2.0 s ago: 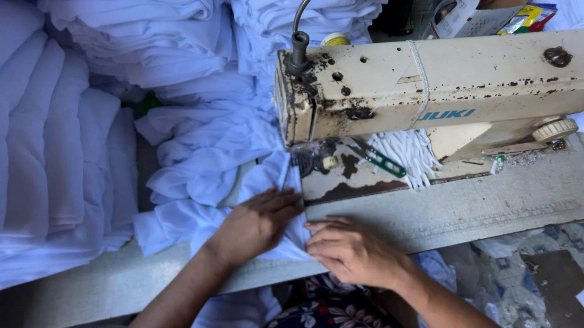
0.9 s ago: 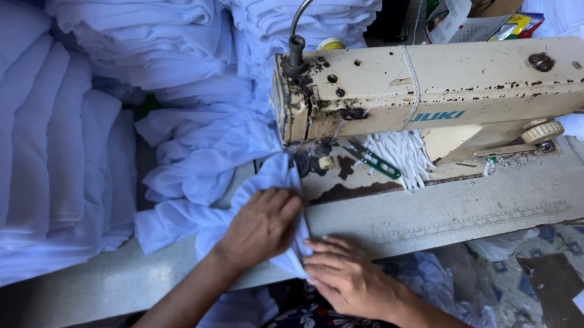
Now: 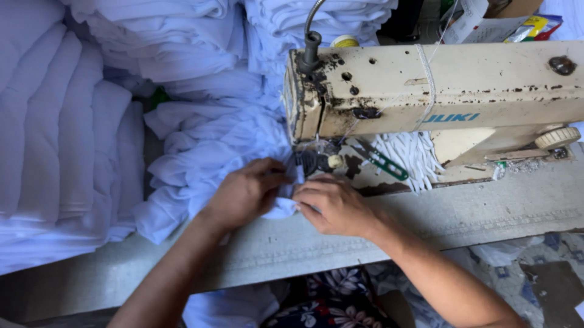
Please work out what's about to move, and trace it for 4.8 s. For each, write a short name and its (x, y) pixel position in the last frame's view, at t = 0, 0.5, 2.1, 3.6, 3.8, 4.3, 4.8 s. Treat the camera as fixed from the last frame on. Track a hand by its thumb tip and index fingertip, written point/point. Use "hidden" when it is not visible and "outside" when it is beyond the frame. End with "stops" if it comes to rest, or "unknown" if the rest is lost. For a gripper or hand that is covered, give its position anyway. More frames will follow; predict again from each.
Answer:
white fabric piece: (214, 190) (227, 214) (219, 189) stops
white fabric piece: hidden hidden (240, 316) outside outside outside outside
left hand: (278, 192)/(286, 186) (298, 224)/(307, 211) unknown
right hand: (296, 206)/(298, 207) (313, 263)/(303, 256) (277, 279)/(277, 271) outside outside (322, 308)/(325, 306) (319, 322)/(308, 316)

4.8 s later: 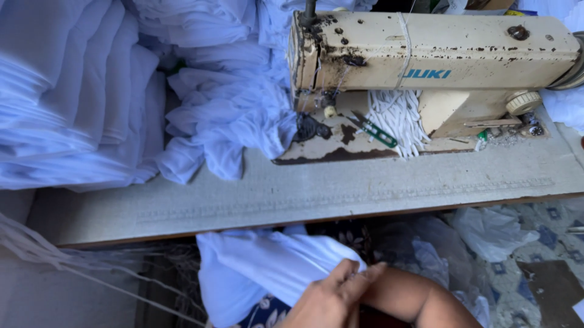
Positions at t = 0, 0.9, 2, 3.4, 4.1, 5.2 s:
white fabric piece: (287, 262) (320, 214) (311, 172) stops
short white fabric strip: hidden hidden (388, 117) (318, 200) (300, 158) hidden
left hand: (348, 288)/(376, 260) (304, 196)/(294, 203) (291, 128)/(294, 117) (285, 191)/(287, 167) (300, 157)/(304, 151) (289, 143)/(300, 138)
right hand: (308, 254)/(298, 251) (328, 203)/(332, 211) (374, 115)/(375, 110) (324, 181)/(319, 178) (305, 159)/(300, 155) (318, 141)/(309, 145)

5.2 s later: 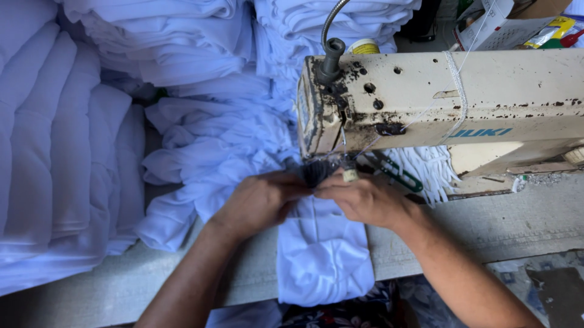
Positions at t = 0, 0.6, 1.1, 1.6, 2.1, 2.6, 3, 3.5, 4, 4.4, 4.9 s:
white fabric piece: (322, 241) (316, 244) (320, 249) (320, 250) (276, 253) (276, 254) (276, 258) (274, 244) (213, 258) (229, 248) (251, 253)
left hand: (295, 201)/(308, 194) (294, 181)/(300, 178) (337, 201)/(319, 161) (334, 200)/(321, 168) (303, 195)/(307, 184) (307, 196)/(319, 185) (303, 203)/(317, 180) (322, 270)/(322, 242) (288, 229)/(308, 202) (294, 252)/(304, 239) (314, 314)/(337, 275)
right hand: (329, 194)/(318, 198) (331, 181)/(316, 180) (490, 166)/(498, 166) (437, 178)/(442, 173) (390, 158)/(385, 154) (333, 180)/(353, 188) (353, 180)/(364, 171) (327, 231)/(326, 206) (297, 293)/(313, 288) (335, 275)/(340, 286) (337, 276)/(327, 257)

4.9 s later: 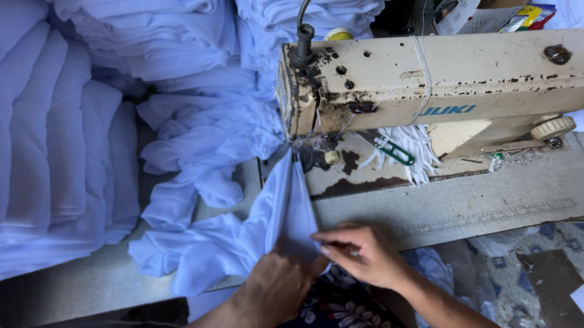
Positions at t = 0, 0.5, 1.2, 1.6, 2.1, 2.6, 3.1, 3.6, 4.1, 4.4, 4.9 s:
white fabric piece: (242, 235) (230, 231) (225, 214) (219, 212) (251, 224) (249, 235) (225, 220) (223, 214) (231, 211) (236, 216) (251, 234)
left hand: (305, 291)/(326, 254) (286, 219)/(302, 202) (261, 185)/(266, 177) (313, 253)/(312, 236) (324, 286)/(326, 265) (307, 292)/(326, 257) (293, 217)/(302, 201) (263, 184)/(272, 176) (327, 267)/(325, 253) (302, 189)/(293, 177) (310, 285)/(329, 262)
right hand: (323, 252)/(314, 235) (307, 261)/(301, 257) (294, 186)/(288, 180) (293, 261)/(299, 256) (319, 245)/(322, 230) (324, 254)/(312, 232) (309, 248)/(300, 244) (295, 183)/(286, 178) (312, 255)/(308, 228) (309, 264)/(323, 273) (323, 250)/(319, 217)

